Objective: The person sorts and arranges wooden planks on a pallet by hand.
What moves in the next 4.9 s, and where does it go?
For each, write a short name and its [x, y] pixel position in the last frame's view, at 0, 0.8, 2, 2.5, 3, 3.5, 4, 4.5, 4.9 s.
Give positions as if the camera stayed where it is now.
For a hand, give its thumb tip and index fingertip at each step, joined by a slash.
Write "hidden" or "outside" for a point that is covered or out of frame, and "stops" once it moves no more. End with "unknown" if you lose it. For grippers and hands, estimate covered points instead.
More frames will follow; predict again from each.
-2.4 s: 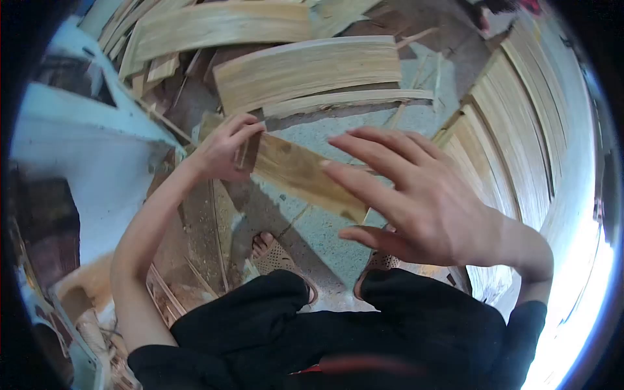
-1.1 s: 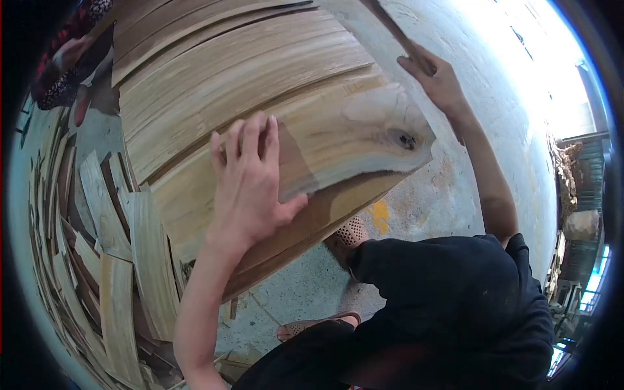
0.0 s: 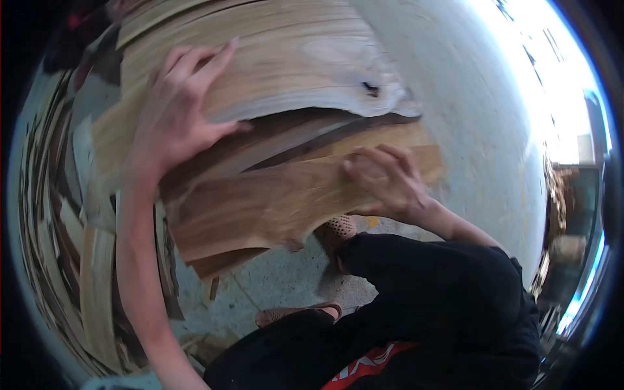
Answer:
narrow brown wooden plank: [297, 200] [296, 201] [262, 162] [446, 119] [335, 182] [311, 189] [293, 224] stops
wide plank with dark knot and pale edge: [258, 88] [261, 112] [100, 100] [93, 109] [107, 72] [242, 69] [291, 163] [286, 173] [298, 166]
left hand: [231, 120]/[237, 37] [257, 172]/[230, 97] [111, 144]/[87, 112] [107, 174]/[85, 139] [113, 193]/[88, 151] [186, 216]/[135, 134] [276, 215]/[277, 141] [148, 218]/[140, 196] [168, 245]/[140, 209]
right hand: [364, 209]/[348, 167] [365, 212]/[338, 186] [367, 182]/[332, 145] [486, 80]/[467, 58] [400, 185]/[389, 185] [353, 200]/[338, 231] [440, 184]/[433, 169] [424, 121]/[435, 111] [422, 114]/[427, 107]

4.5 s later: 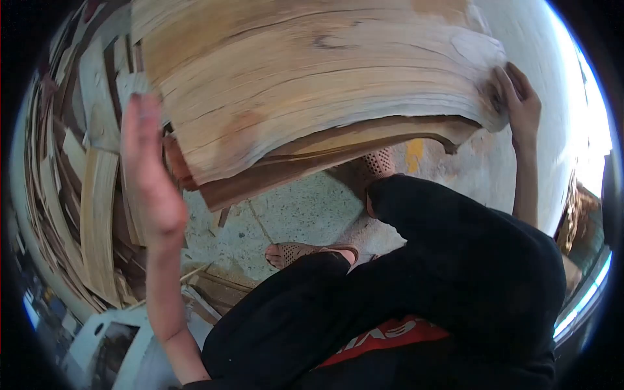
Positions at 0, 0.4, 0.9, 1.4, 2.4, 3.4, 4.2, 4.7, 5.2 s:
wide plank with dark knot and pale edge: [327, 88] [343, 82] [362, 63] [379, 55] [349, 96] stops
greenish-tan plank with gray edge: [132, 166] [132, 166] [132, 166] [131, 169] [51, 64] outside outside outside outside
left hand: [141, 122]/[138, 99] [155, 154]/[132, 112] [147, 169]/[145, 104] [151, 162]/[113, 161] [95, 200]/[22, 151] [192, 10]/outside unknown
right hand: [499, 70]/[508, 66] [497, 63]/[499, 60] [491, 58]/[485, 62] [496, 47]/[487, 54] unknown

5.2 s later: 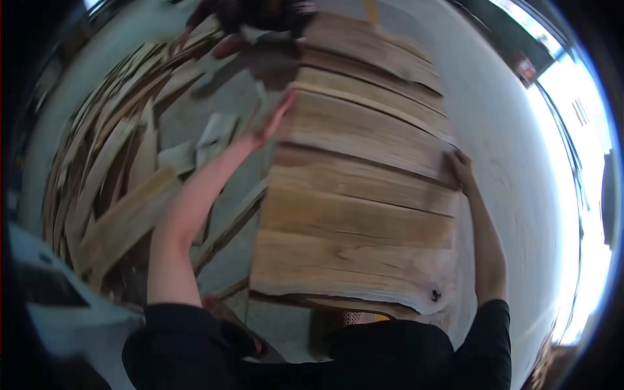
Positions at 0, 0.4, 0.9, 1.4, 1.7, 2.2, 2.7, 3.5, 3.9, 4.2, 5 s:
wide yellowish wooden plank: [127, 219] [130, 216] [143, 204] [396, 176] [404, 202] [374, 211] [372, 205] [353, 204] [344, 203] [359, 209] [361, 215]
left hand: [288, 97]/[292, 84] [150, 231]/[140, 185] [143, 230]/[128, 181] [314, 225]/[340, 136] [281, 207]/[310, 161] [298, 268]/[318, 196] [313, 226]/[314, 162] [256, 168]/[287, 157] [234, 201]/[257, 179] [268, 211]/[272, 175] [223, 187]/[224, 164]
right hand: [448, 152]/[448, 150] [398, 107]/[404, 91] [281, 151]/[273, 117] [371, 191]/[363, 167] [435, 228]/[445, 216] [381, 261]/[392, 205] [386, 241]/[401, 193] [467, 209]/[457, 205] [473, 232]/[471, 226] [470, 226]/[454, 224] [470, 232]/[467, 222]

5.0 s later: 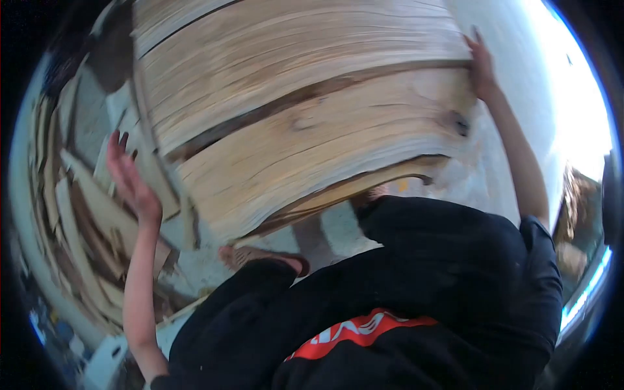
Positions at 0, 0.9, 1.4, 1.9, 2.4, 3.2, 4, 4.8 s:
wide yellowish wooden plank: [297, 54] [242, 51] [242, 51] [242, 51] [242, 51] [242, 51] [242, 51] hidden
mottled plank with gray edge: [139, 151] [142, 149] [117, 174] [280, 157] [350, 141] [333, 159] stops
wide pinkish wooden plank: [112, 214] [112, 214] [112, 214] [112, 214] [112, 214] [117, 217] [101, 174] [309, 62]
left hand: [124, 159]/[114, 135] [162, 173]/[132, 177] [139, 233]/[123, 217] [216, 262]/[172, 156] [289, 221]/[295, 132] [141, 228]/[120, 252] [175, 283]/[113, 261] [220, 160]/[225, 37]
right hand: [473, 39]/[462, 27] [468, 33]/[465, 29] outside [390, 155]/[327, 66] [431, 170]/[423, 91] [280, 159]/[240, 119] [280, 163]/[203, 163] [409, 71]/[377, 38]

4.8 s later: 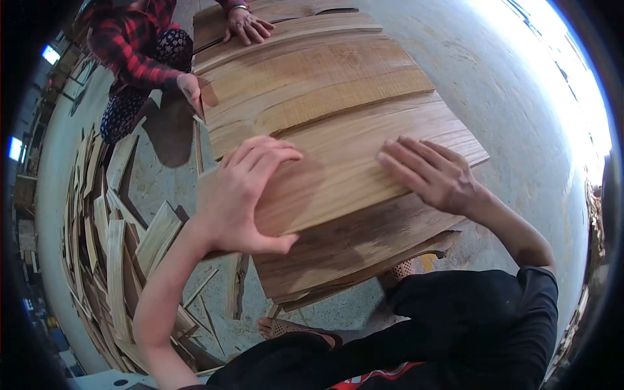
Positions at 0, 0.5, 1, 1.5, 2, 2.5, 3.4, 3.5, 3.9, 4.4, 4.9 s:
wide pinkish wooden plank: [341, 171] [333, 167] [331, 161] [331, 158] [342, 153] [347, 157] [349, 154] [351, 144] [344, 151] stops
yellow plank with dark grain streaks: [158, 239] [158, 239] [158, 239] [158, 239] [158, 239] [158, 239] [158, 239] [158, 239] [158, 239] [175, 249] [134, 245]
left hand: [288, 235]/[295, 160] [227, 184]/[211, 154] [232, 174]/[212, 156] [219, 174]/[211, 154] [219, 127]/[215, 107] [198, 172]/[204, 148] [218, 222]/[255, 208] [209, 218]/[226, 214] [152, 260]/[136, 237] [177, 269]/[160, 237] [169, 279]/[135, 238]
right hand: [405, 171]/[381, 155] [412, 185]/[387, 130] [449, 111]/[443, 117] [457, 105]/[441, 110] [426, 62]/[409, 73] [454, 85]/[428, 100] [466, 125]/[463, 117] [470, 122]/[470, 112] [453, 102]/[452, 93] [415, 108]/[410, 83] [309, 168]/[282, 138]

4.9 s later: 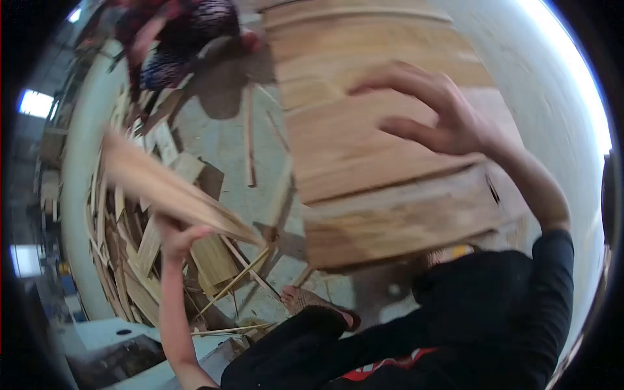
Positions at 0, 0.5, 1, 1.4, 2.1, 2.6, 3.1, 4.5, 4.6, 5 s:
yellow plank with dark grain streaks: [171, 190] [450, 145] [452, 221] [441, 210] [406, 216] [412, 220] stops
bunch of pale wooden planks: [151, 244] [151, 244] [151, 244] [151, 244] [151, 244] [151, 244] [173, 207] [194, 262] [179, 245] [360, 147]
left hand: [203, 228]/[173, 183] [374, 194]/[433, 72] [366, 293]/[385, 225] [356, 288]/[358, 210] [298, 213]/[283, 172] [199, 243]/[167, 256] [195, 228]/[171, 219] [214, 273]/[194, 246] [209, 276]/[182, 234] [265, 287]/[216, 180]
right hand: [385, 125]/[363, 91] [519, 53]/[475, 56] [527, 163]/[529, 160] [515, 158]/[515, 180] [524, 160]/[520, 167] [462, 72]/[452, 55] [349, 84]/[344, 84] outside outside unknown

